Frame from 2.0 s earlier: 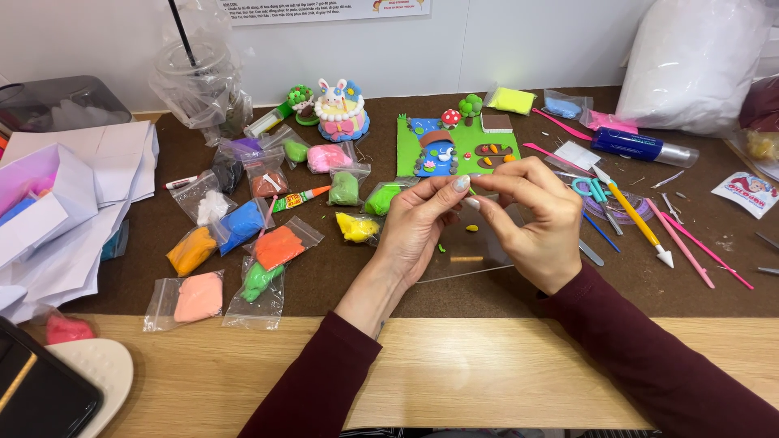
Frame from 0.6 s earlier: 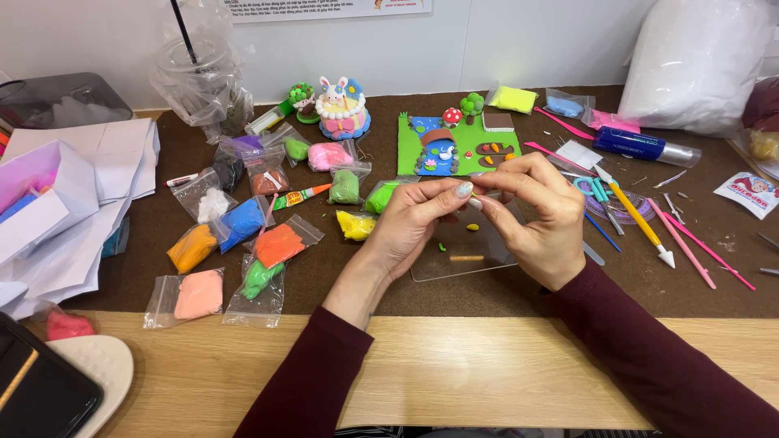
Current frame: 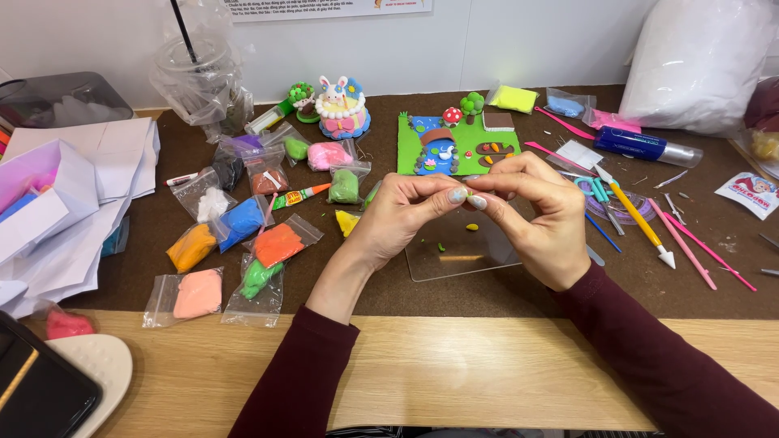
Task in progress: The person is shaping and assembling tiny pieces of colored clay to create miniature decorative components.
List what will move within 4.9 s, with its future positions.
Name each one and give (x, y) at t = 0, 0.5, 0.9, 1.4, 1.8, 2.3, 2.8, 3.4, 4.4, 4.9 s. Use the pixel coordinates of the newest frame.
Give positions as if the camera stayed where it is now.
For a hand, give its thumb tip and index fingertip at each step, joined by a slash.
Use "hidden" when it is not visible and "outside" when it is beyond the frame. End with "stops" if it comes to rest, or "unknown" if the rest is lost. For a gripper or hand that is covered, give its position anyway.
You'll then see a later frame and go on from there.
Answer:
small green clay piece: (469, 195) (471, 194) (469, 195) (471, 190) (473, 192) (476, 201) (473, 225) (474, 237) (478, 199) (475, 196)
left hand: (466, 192)/(477, 199) (470, 191)/(481, 199) (469, 197)/(478, 204) (465, 191)/(475, 199) (470, 195)/(477, 202) (474, 205)/(476, 213) (472, 228)/(472, 241) (468, 234)/(468, 245) (468, 196)/(479, 201) (465, 193)/(474, 196)
right hand: (471, 196)/(470, 181) (476, 193)/(475, 187) (474, 193)/(471, 188) (481, 191)/(475, 174) (475, 196)/(469, 185) (486, 197)/(475, 194) (478, 222)/(471, 213) (480, 230)/(475, 224) (484, 194)/(482, 191) (483, 196)/(479, 187)

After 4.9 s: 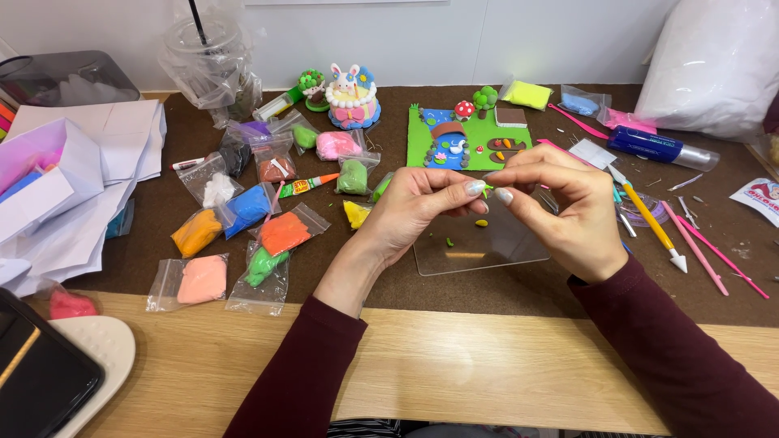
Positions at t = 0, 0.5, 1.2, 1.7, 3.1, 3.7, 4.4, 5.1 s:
small green clay piece: (488, 190) (489, 192) (488, 185) (489, 188) (448, 160) (451, 166) (484, 184) (488, 187)
left hand: (479, 187)/(487, 190) (486, 187)/(490, 195) (481, 178)/(486, 189) (485, 178)/(493, 189) (442, 153)/(449, 161) (446, 158)/(452, 167) (478, 175)/(485, 189) (483, 179)/(489, 191)
right hand: (497, 191)/(494, 181) (493, 188)/(491, 185) (502, 179)/(493, 170) (496, 180)/(493, 178) (467, 224)/(466, 223) (470, 232)/(462, 227) (495, 186)/(487, 173) (493, 186)/(489, 176)

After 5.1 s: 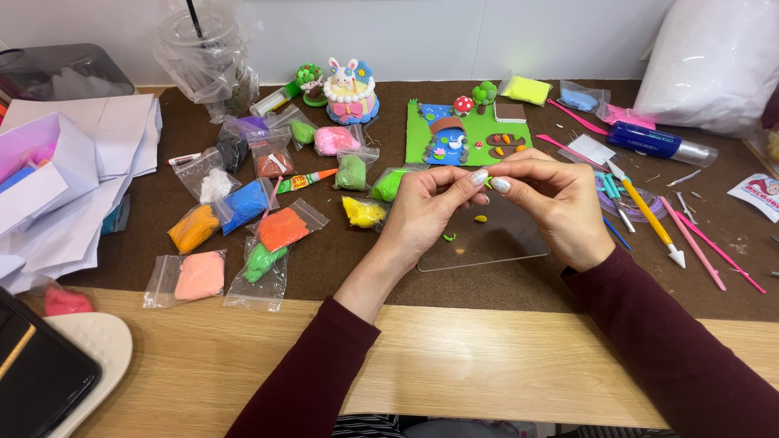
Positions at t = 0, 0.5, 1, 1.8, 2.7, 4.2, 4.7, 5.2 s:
left hand: (483, 174)/(489, 186) (485, 173)/(490, 187) (489, 175)/(493, 184) (485, 174)/(489, 179) (497, 182)/(496, 156) (493, 192)/(499, 202) (489, 192)/(489, 196) (493, 191)/(495, 196)
right hand: (493, 182)/(489, 171) (495, 178)/(489, 171) (483, 192)/(485, 172) (489, 185)/(490, 168) (490, 178)/(487, 189) (497, 199)/(499, 197) (502, 199)/(490, 180) (503, 196)/(496, 174)

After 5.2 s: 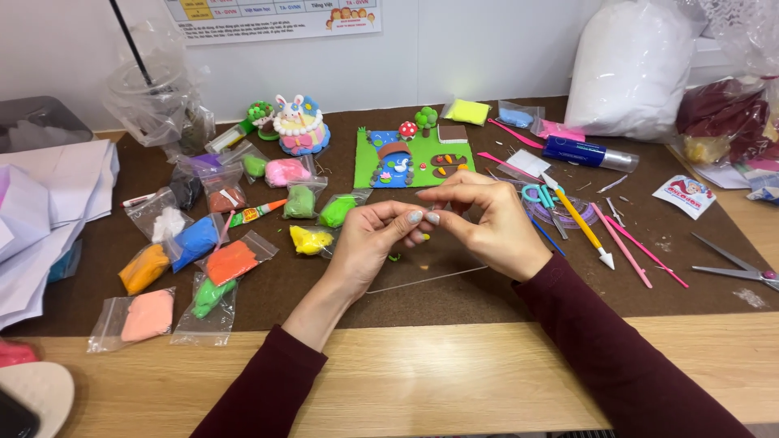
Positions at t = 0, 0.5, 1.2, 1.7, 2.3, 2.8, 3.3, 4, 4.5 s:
left hand: (421, 211)/(427, 215) (418, 207)/(427, 213) (418, 214)/(416, 231) (425, 221)/(421, 237) (407, 218)/(412, 217) stops
right hand: (428, 215)/(419, 195) (426, 217)/(417, 198) (422, 225)/(409, 201) (424, 224)/(421, 222) (447, 241)/(443, 243) (451, 268)/(439, 257) (461, 268)/(448, 254) (454, 285)/(437, 264) (462, 272)/(444, 254)

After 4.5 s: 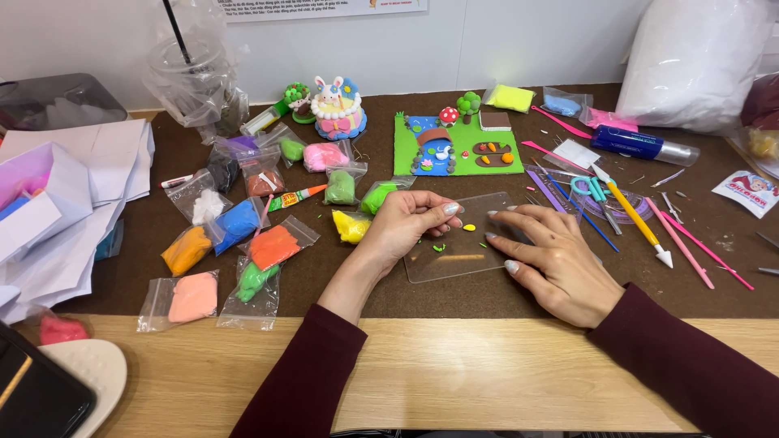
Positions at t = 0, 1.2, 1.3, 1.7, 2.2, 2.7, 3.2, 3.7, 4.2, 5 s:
left hand: (456, 209)/(459, 209) (455, 211)/(460, 210) (456, 211)/(461, 210) (457, 210)/(461, 209) (458, 211)/(461, 209) (474, 215)/(467, 220) (489, 242)/(486, 235) (494, 251)/(490, 243) (477, 223)/(479, 220) (450, 213)/(453, 207)
right hand: (510, 265)/(489, 246) (505, 267)/(484, 247) (504, 270)/(482, 249) (508, 254)/(487, 238) (495, 240)/(491, 232) (508, 222)/(495, 203) (495, 232)/(483, 223) (495, 239)/(491, 240) (511, 220)/(508, 221) (514, 250)/(503, 238)

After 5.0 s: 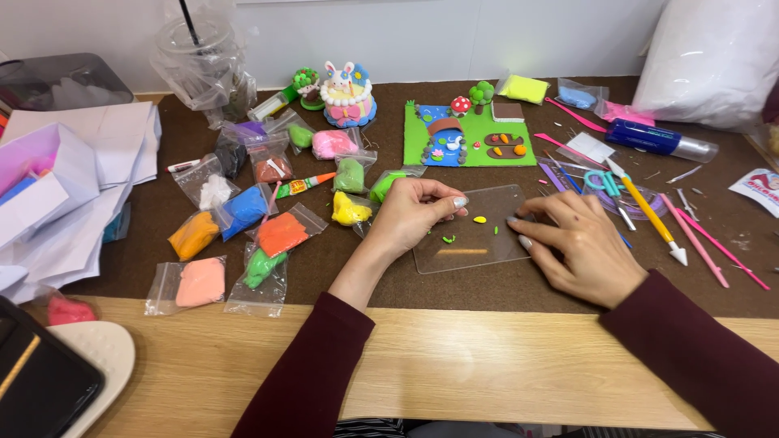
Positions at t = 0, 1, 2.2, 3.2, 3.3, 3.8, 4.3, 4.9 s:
small green clay piece: hidden (527, 227) hidden (535, 198) (533, 201) stops
small yellow clay piece: (480, 220) (480, 220) (480, 220) (481, 232) (482, 232) (501, 213) (507, 208) (508, 211)
left hand: (462, 203)/(465, 197) (465, 199)/(466, 201) (434, 199)/(439, 189) (473, 237)/(481, 224) (477, 238)/(484, 228) (499, 218)/(502, 214) (498, 205)/(501, 209) (503, 204)/(511, 210)
right hand: (527, 242)/(515, 229) (548, 246)/(522, 219) (544, 229)/(529, 191) (558, 220)/(535, 202) (556, 222)/(533, 204) (548, 216)/(530, 203) (544, 220)/(531, 207) (541, 216)/(529, 205)

